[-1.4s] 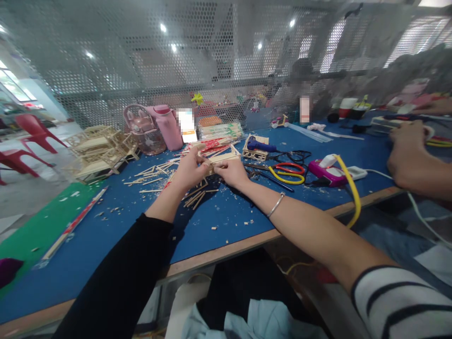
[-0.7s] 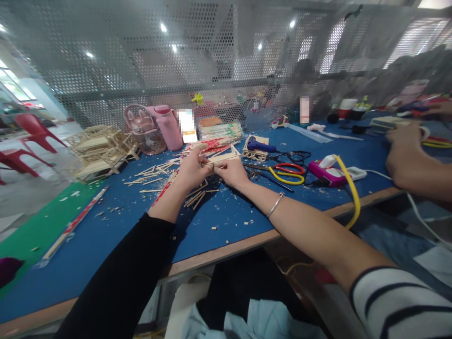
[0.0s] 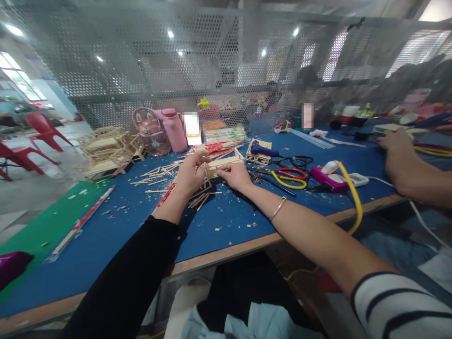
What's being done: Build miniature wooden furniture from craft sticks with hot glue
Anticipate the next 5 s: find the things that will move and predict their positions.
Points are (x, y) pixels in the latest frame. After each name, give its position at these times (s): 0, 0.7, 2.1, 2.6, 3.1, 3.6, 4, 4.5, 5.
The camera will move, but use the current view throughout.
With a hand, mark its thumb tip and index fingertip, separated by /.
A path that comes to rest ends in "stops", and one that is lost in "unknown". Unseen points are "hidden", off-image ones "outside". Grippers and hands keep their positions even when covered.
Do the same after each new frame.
left hand: (202, 167)/(208, 153) (203, 171)/(210, 155) (192, 154)/(192, 168) (200, 157)/(203, 159) (200, 158)/(203, 159) (199, 160)/(201, 158) (201, 161)/(203, 159) (204, 160)/(205, 158) (209, 164)/(211, 168)
right hand: (218, 171)/(217, 173) (217, 171)/(216, 173) (217, 172)/(216, 172) (217, 172)/(216, 172) (229, 171)/(224, 168) (207, 159)/(210, 157) (210, 158)/(214, 159) (219, 177)/(219, 171) (216, 174)/(215, 172)

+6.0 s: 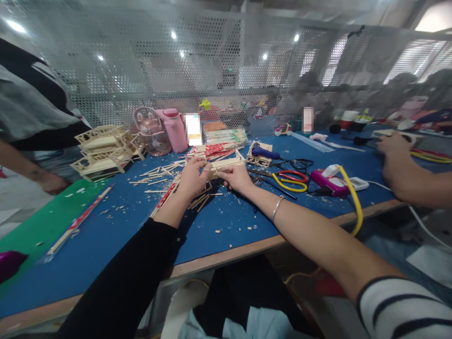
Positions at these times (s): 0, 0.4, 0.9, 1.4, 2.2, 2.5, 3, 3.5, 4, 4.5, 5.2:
left hand: (211, 165)/(212, 169) (213, 169)/(215, 166) (215, 170)/(215, 171) (213, 169)/(217, 167) (215, 170)/(217, 169) (211, 169)/(218, 165) (209, 171)/(218, 165) (209, 171)/(218, 165) (210, 172)/(217, 166) (193, 165)/(200, 154) (197, 157)/(200, 170)
right hand: (217, 174)/(216, 174) (217, 173)/(215, 174) (220, 176)/(215, 173) (218, 174)/(215, 174) (219, 173)/(216, 177) (218, 173)/(215, 173) (218, 173)/(216, 174) (218, 173)/(216, 173) (218, 174)/(216, 174) (217, 176)/(217, 173) (219, 159)/(217, 159)

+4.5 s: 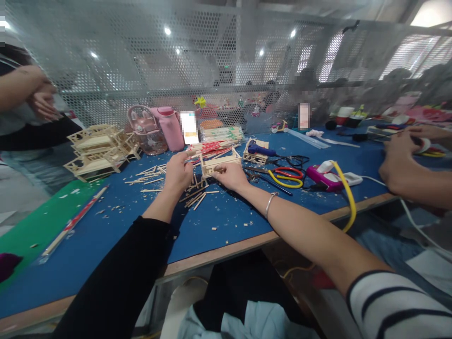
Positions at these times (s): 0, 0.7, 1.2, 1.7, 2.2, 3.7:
blue hot glue gun: (260, 150) (260, 150) (260, 150) (260, 150) (260, 150) (236, 161)
left hand: (188, 163)/(195, 153) (192, 155)/(195, 168) (187, 155)/(191, 156) (194, 154)/(198, 150) (175, 151)/(185, 153) (193, 168)/(200, 179)
right hand: (213, 174)/(213, 171) (215, 157)/(212, 157) (214, 171)/(208, 171) (205, 149)/(204, 151) (221, 141)/(216, 134) (237, 167)/(236, 165)

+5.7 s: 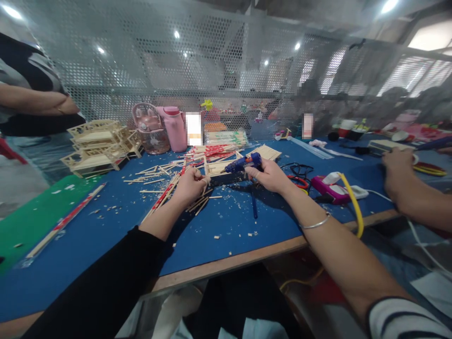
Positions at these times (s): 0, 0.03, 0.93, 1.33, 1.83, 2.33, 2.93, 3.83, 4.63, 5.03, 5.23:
right hand: (246, 169)/(248, 173) (247, 168)/(249, 173) (246, 169)/(244, 162) (242, 172)/(241, 165) (244, 171)/(244, 165) (245, 168)/(245, 157) (244, 168)/(245, 156) (243, 167)/(243, 159) (244, 167)/(244, 159) (249, 165)/(249, 159) (247, 168)/(247, 164)

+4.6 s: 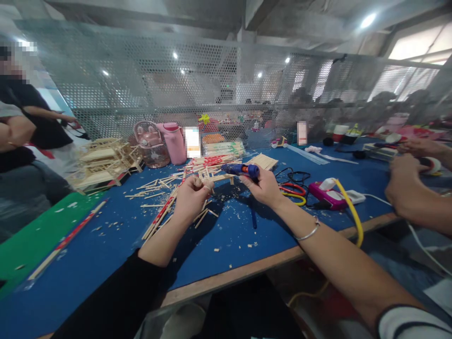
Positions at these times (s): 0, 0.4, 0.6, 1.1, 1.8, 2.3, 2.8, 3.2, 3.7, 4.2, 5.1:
miniature wooden stick bench: (220, 177) (220, 177) (220, 177) (220, 177) (220, 177) (227, 182) stops
blue hot glue gun: (243, 170) (247, 168) (244, 172) (248, 172) (263, 162) (267, 164) stops
small wooden stick railing: (206, 179) (206, 179) (206, 179) (207, 178) (207, 191) (214, 186) (218, 188) (209, 189) stops
left hand: (215, 184)/(197, 188) (214, 184)/(197, 189) (214, 185)/(197, 188) (214, 185)/(197, 189) (212, 192)/(202, 195) (213, 194)/(211, 190) (221, 198)/(221, 188) (210, 194)/(210, 182) (216, 195)/(213, 183) stops
right hand: (241, 178)/(241, 170) (246, 176)/(246, 170) (244, 179)/(244, 175) (248, 179)/(248, 175) (266, 164)/(264, 161) (218, 177)/(212, 175) (219, 184)/(218, 184) (231, 182)/(233, 182) (230, 187)/(231, 186) (224, 185)/(223, 185) (225, 185)/(222, 185)

